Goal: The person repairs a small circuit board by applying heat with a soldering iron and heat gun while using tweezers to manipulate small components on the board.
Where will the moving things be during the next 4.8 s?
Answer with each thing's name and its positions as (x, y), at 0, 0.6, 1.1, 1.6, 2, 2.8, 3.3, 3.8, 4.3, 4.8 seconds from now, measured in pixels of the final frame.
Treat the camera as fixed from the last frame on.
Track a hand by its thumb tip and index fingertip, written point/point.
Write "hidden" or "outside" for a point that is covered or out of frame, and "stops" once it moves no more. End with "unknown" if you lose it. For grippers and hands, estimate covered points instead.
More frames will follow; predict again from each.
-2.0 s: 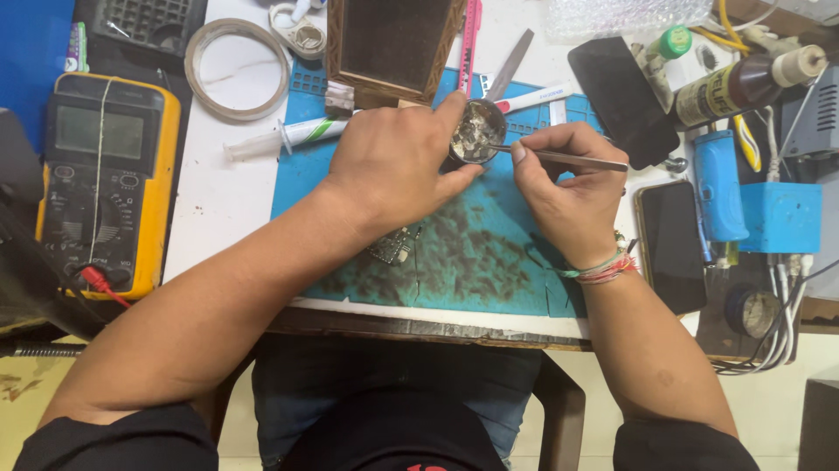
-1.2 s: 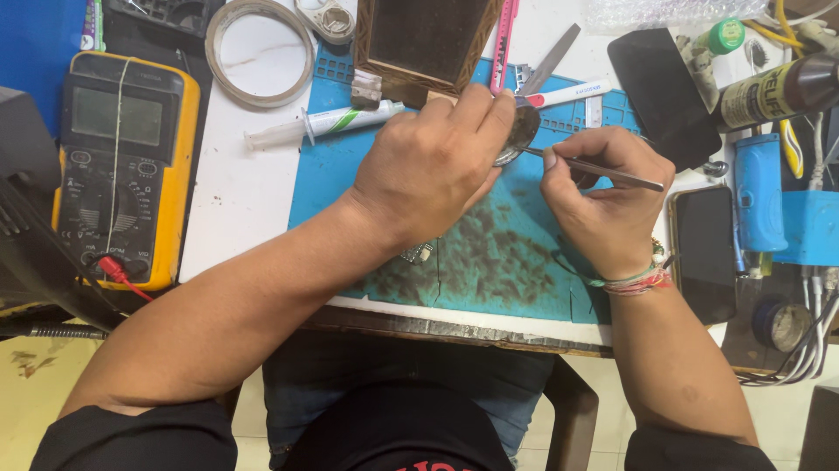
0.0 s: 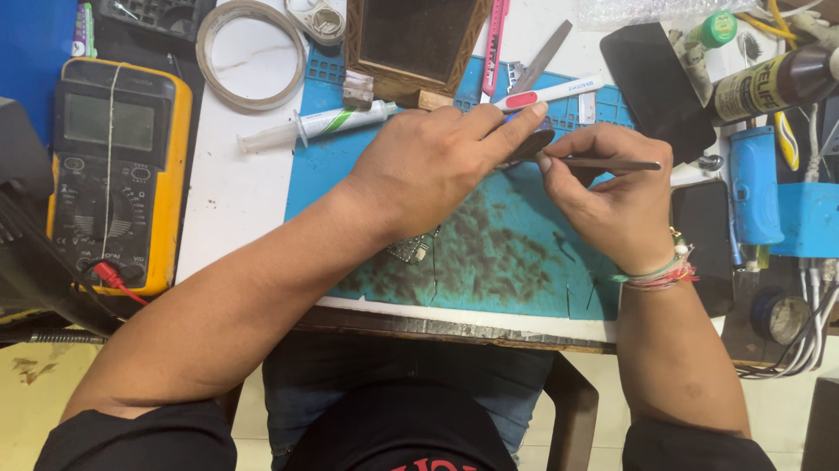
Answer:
small round blue tin of parts: (528, 139) (526, 139) (525, 139) (526, 140) (526, 138) (526, 140) (528, 137) (526, 137) (516, 133) (485, 137)
metal tweezers: (587, 162) (584, 154) (586, 162) (584, 150) (586, 154) (584, 149) (586, 146) (587, 151) (596, 143) (537, 217)
left hand: (482, 154)/(538, 102) (478, 149)/(535, 95) (477, 152)/(533, 94) (477, 149)/(535, 94) (478, 154)/(534, 95) (479, 150)/(534, 93) (488, 166)/(532, 92) (486, 166)/(527, 92) (486, 188)/(503, 88) (407, 188)/(415, 162)
right hand: (548, 159)/(552, 155) (544, 158)/(546, 149) (541, 160)/(549, 156) (549, 151)/(547, 148) (546, 153)/(550, 149) (551, 148)/(550, 148) (559, 143)/(556, 139) (549, 153)/(552, 150) (586, 138)/(576, 139) (521, 234)/(513, 217)

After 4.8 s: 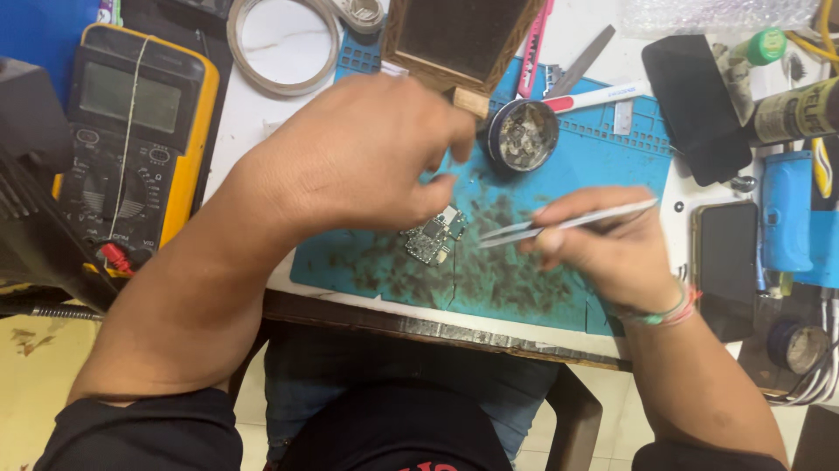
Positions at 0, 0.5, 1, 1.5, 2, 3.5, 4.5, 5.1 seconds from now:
metal tweezers: (568, 222) (536, 237) (532, 245) (535, 244) (532, 245) stops
left hand: (439, 184)/(449, 157) (389, 245)/(427, 176) (404, 248)/(436, 174) (406, 252)/(440, 177) stops
right hand: (549, 239)/(542, 220) (513, 246)/(501, 231) (509, 255)/(507, 246) (512, 250)/(514, 241) (509, 254)/(511, 244) stops

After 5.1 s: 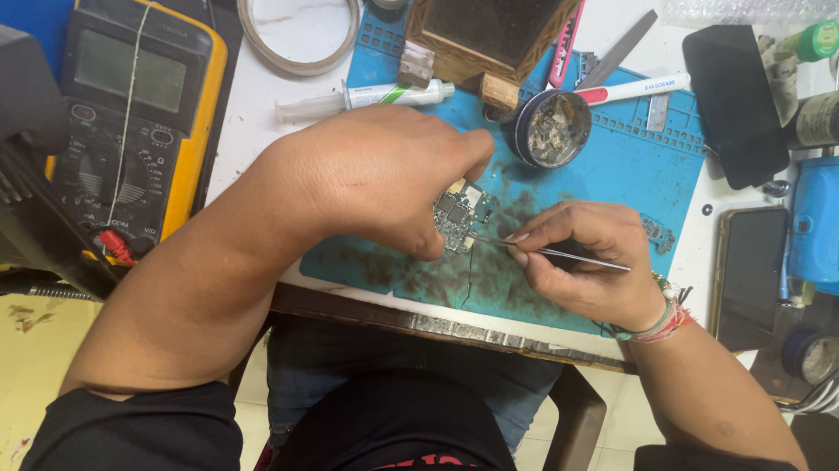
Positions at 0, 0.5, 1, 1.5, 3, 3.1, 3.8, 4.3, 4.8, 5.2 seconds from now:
metal tweezers: (551, 251) (647, 169) (646, 162) (640, 161) (635, 154) (634, 154) (634, 148) (658, 168) (574, 228) (564, 225)
left hand: (426, 246)/(466, 168) (454, 249)/(474, 161) (538, 172)/(557, 74) (538, 166)/(555, 71) (538, 163)/(544, 70) (535, 164)/(541, 69) (538, 163)/(536, 72) (499, 168)/(515, 103) (441, 222)/(445, 181) (441, 234)/(444, 183)
right hand: (529, 256)/(529, 247) (630, 160)/(643, 153) (621, 146)/(627, 144) (612, 147)/(619, 149) (610, 147)/(609, 128) (611, 148)/(608, 126) (613, 144)/(608, 119) (645, 172)/(638, 150) (553, 237)/(542, 223) (542, 239)/(536, 218)

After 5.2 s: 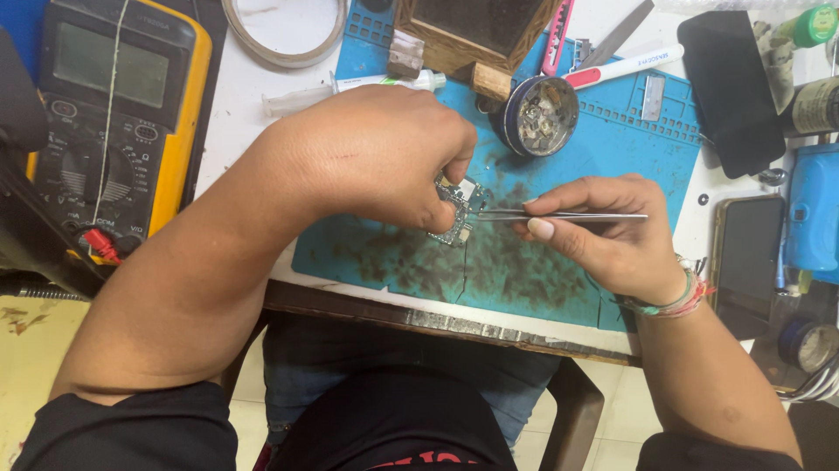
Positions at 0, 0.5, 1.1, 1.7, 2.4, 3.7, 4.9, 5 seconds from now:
metal tweezers: (561, 216) (571, 213) (552, 230) stops
right hand: (539, 230)/(533, 209) (545, 221)/(542, 209) (530, 239)/(523, 227) (525, 240)/(517, 233) stops

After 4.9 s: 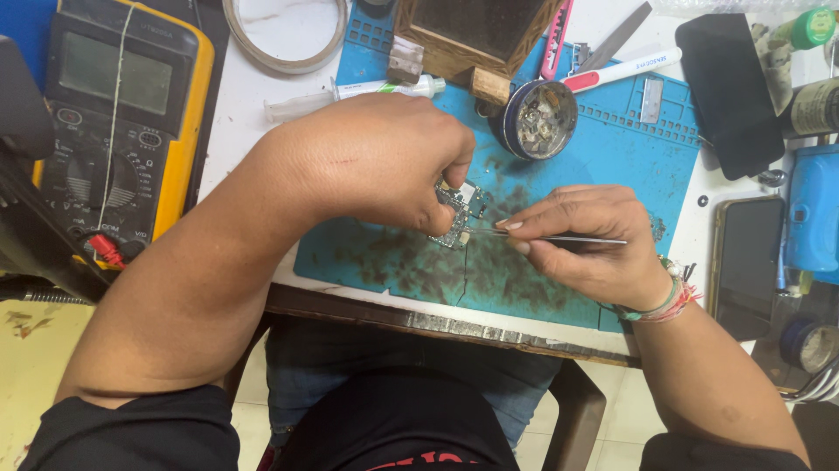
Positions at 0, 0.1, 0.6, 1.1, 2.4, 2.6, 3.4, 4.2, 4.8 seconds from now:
metal tweezers: (547, 235) (547, 235) (548, 237) (572, 229) (621, 110) stops
small green circuit board: (456, 215) (456, 214) (456, 214) (457, 214) (430, 234) (430, 231) (435, 233) (450, 225) (448, 226)
corded soldering iron: hidden hidden hidden hidden hidden hidden hidden (588, 278) (577, 293)
left hand: (434, 226)/(439, 181) (434, 226)/(440, 181) (434, 224)/(440, 180) (434, 223)/(440, 181) (447, 211)/(436, 184) (451, 206)/(436, 183) (440, 213)/(420, 193) (425, 226)/(442, 184) (423, 232)/(442, 185)
right hand: (528, 246)/(518, 235) (529, 246)/(518, 234) (529, 249)/(517, 236) (543, 230)/(542, 222) unknown

